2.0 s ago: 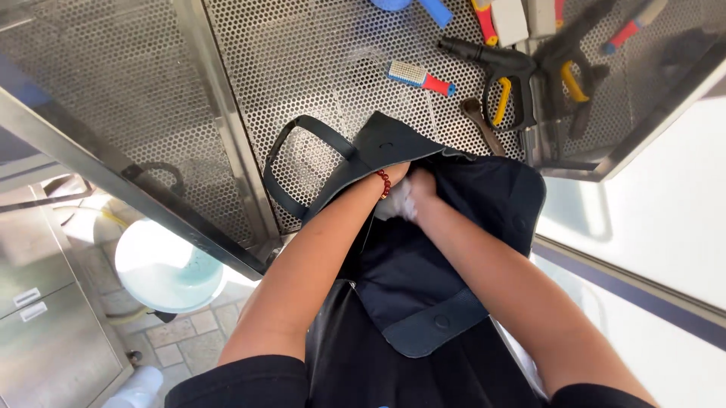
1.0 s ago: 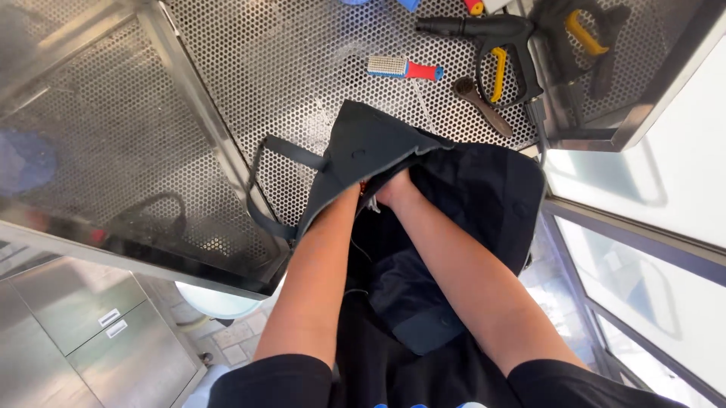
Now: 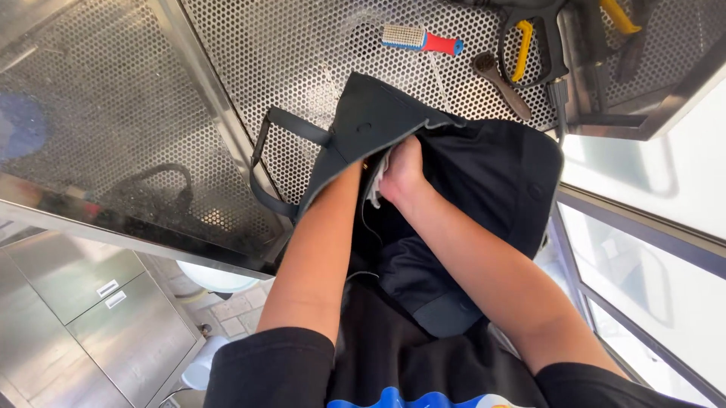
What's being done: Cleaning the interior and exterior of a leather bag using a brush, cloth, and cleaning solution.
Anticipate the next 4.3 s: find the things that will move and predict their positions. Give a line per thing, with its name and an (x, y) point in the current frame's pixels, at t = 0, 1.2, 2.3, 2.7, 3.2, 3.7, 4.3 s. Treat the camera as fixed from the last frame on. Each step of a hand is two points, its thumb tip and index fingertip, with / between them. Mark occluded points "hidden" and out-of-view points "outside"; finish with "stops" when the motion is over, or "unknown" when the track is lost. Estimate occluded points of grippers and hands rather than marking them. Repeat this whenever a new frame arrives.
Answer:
dark leather bag: (431, 198) (418, 180) (379, 195) (407, 155) (377, 148) (380, 141) (356, 145)
white cloth: (377, 184) (373, 188) (339, 222) (394, 167) (333, 207) (322, 206) (308, 204)
left hand: (336, 137)/(341, 130) (371, 96)/(374, 88) (325, 132)/(320, 126) (310, 136)/(321, 138) (301, 140)/(321, 136) (294, 150)/(304, 143) (274, 176)/(294, 164)
right hand: (403, 120)/(371, 118) (380, 153)/(354, 150) (330, 177)/(317, 181) (380, 158)/(384, 159) (316, 136)/(291, 149) (328, 171)/(313, 164) (288, 189)/(284, 187)

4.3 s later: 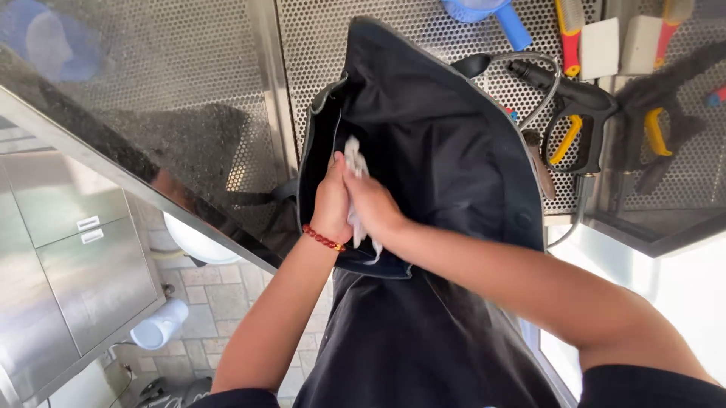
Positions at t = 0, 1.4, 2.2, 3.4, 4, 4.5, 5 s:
dark leather bag: (420, 153) (411, 159) (405, 147) (384, 157) (392, 164) (390, 165) (395, 157)
white cloth: (356, 193) (425, 207) (414, 207) (335, 183) (376, 198) (383, 206) (394, 217)
left hand: (337, 156)/(356, 152) (339, 123)/(340, 122) (349, 138)/(356, 146) (309, 136)/(323, 139) (319, 138)/(331, 136) (321, 133)/(336, 129) (313, 129)/(331, 124)
right hand: (346, 172)/(337, 171) (375, 200)/(372, 198) (402, 207)/(403, 210) (315, 148)/(305, 161) (352, 158)/(347, 169) (363, 168)/(365, 178) (363, 216)/(373, 219)

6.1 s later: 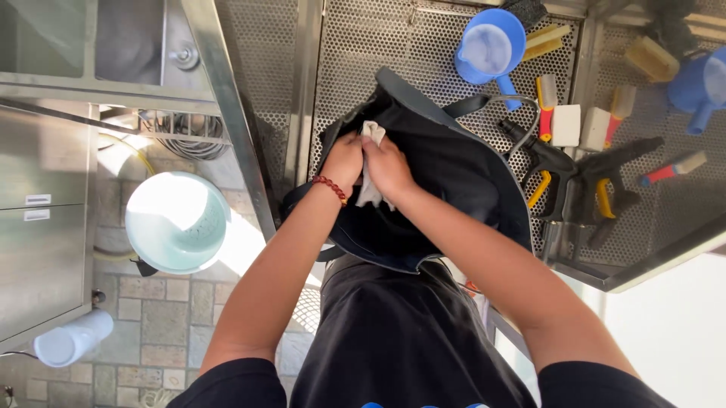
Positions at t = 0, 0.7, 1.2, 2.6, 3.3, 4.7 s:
dark leather bag: (420, 181) (391, 188) (400, 182) (434, 185) (451, 183) (429, 175)
white cloth: (371, 168) (355, 231) (377, 237) (409, 208) (397, 212) (486, 208)
red and blue scrub brush: hidden (475, 134) (475, 134) (475, 134) (475, 134) (472, 42)
left hand: (360, 148)/(363, 135) (348, 147)/(352, 136) (355, 132)/(361, 125) (419, 253)/(406, 233) (392, 212)/(387, 192) (396, 210)/(394, 205)
right hand: (368, 138)/(365, 140) (373, 235)/(362, 220) (384, 226)/(371, 210) (394, 208)/(389, 205) (409, 214)/(397, 189) (478, 56)/(480, 49)

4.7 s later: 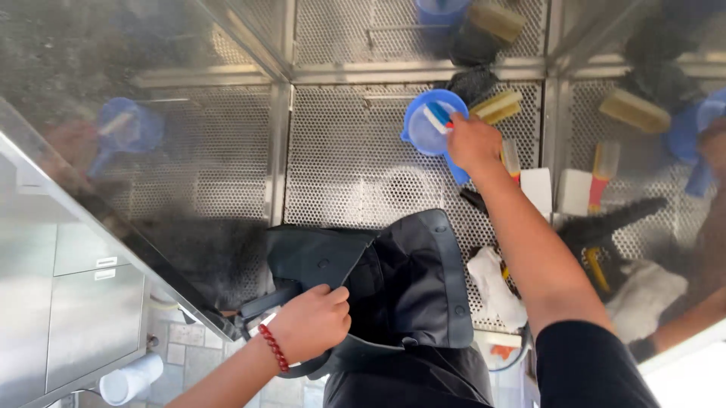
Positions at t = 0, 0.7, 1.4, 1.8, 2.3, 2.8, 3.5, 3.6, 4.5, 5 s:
dark leather bag: (372, 289) (357, 281) (362, 259) (364, 251) (370, 253) (363, 259) (368, 232) (370, 230) stops
red and blue scrub brush: (442, 119) (441, 114) (453, 121) (478, 86) (474, 102) (410, 218) (350, 266) (360, 242) hidden hidden
left hand: (330, 333)/(329, 327) (333, 320)/(325, 282) (305, 268)/(316, 235) (335, 271)/(349, 235) (334, 276)/(342, 231) (324, 275)/(338, 239) (325, 281)/(333, 271) (329, 284)/(332, 276) (334, 288)/(329, 286) (334, 287)/(327, 286)
right hand: (452, 132)/(457, 122) (442, 124)/(451, 113) (452, 122)/(467, 116) (487, 84)/(491, 97) (486, 112)/(490, 125) (414, 233)/(425, 227) (353, 269)/(366, 263) (363, 237)/(376, 235) (357, 238)/(375, 242) (363, 231)/(380, 239)

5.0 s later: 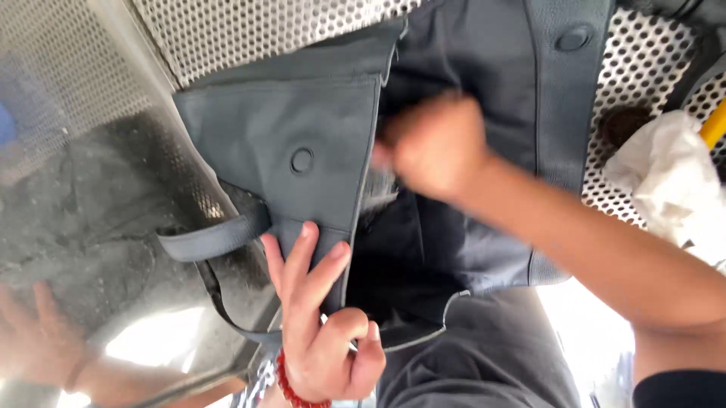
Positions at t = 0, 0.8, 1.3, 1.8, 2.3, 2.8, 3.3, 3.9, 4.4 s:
dark leather bag: (391, 159) (381, 164) (399, 164) (407, 165) (415, 212) (429, 217) (372, 220) (354, 198) (345, 211)
white cloth: (672, 176) (672, 176) (672, 176) (672, 176) (672, 176) outside (434, 205) (401, 183) (394, 183)
red and blue scrub brush: hidden (366, 187) (370, 206) (367, 190) (605, 152) (571, 131) stops
left hand: (367, 325)/(352, 333) (372, 309)/(362, 319) (373, 309)/(364, 317) (379, 308)/(369, 318) (401, 331)/(380, 340) (387, 339)/(374, 349) (377, 346)/(351, 362) (343, 343)/(319, 363) (351, 351)/(322, 365)
right hand: (378, 152)/(415, 150) (373, 165)/(408, 152) (382, 168)/(419, 161) (375, 167)/(406, 160) (574, 172)/(564, 180) (604, 224)/(673, 204) (439, 246)/(410, 219) (379, 243)/(371, 239) (366, 237)/(339, 227)

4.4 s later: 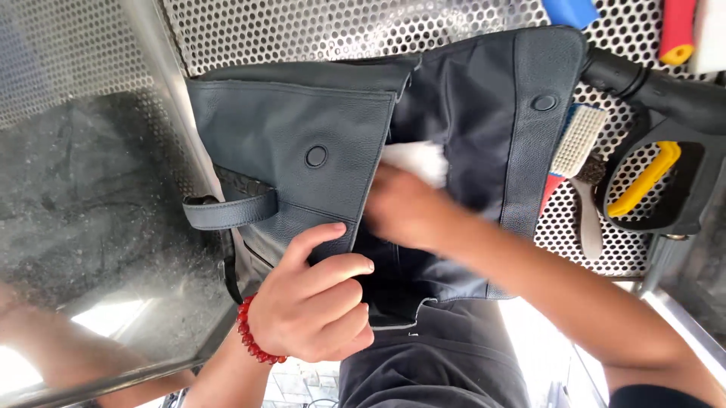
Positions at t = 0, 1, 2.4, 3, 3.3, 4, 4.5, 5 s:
dark leather bag: (386, 170) (403, 169) (382, 227) (377, 218) (391, 207) (395, 230) (399, 231) (433, 245)
white cloth: (411, 164) (398, 166) (440, 185) (408, 154) (377, 182) (467, 180) (440, 150) (577, 222)
left hand: (366, 306)/(334, 316) (361, 308)/(333, 322) (331, 302)/(304, 318) (340, 308)/(312, 324) (334, 307)/(306, 327) (344, 306)/(316, 324) (348, 290)/(324, 306) (346, 313)/(331, 320)
right hand: (374, 210)/(350, 194) (408, 208)/(404, 205) (431, 213)/(397, 207) (362, 211)/(357, 196) (366, 222)/(351, 207) (438, 203)/(414, 185) (423, 166)/(410, 141) (582, 238)/(605, 227)

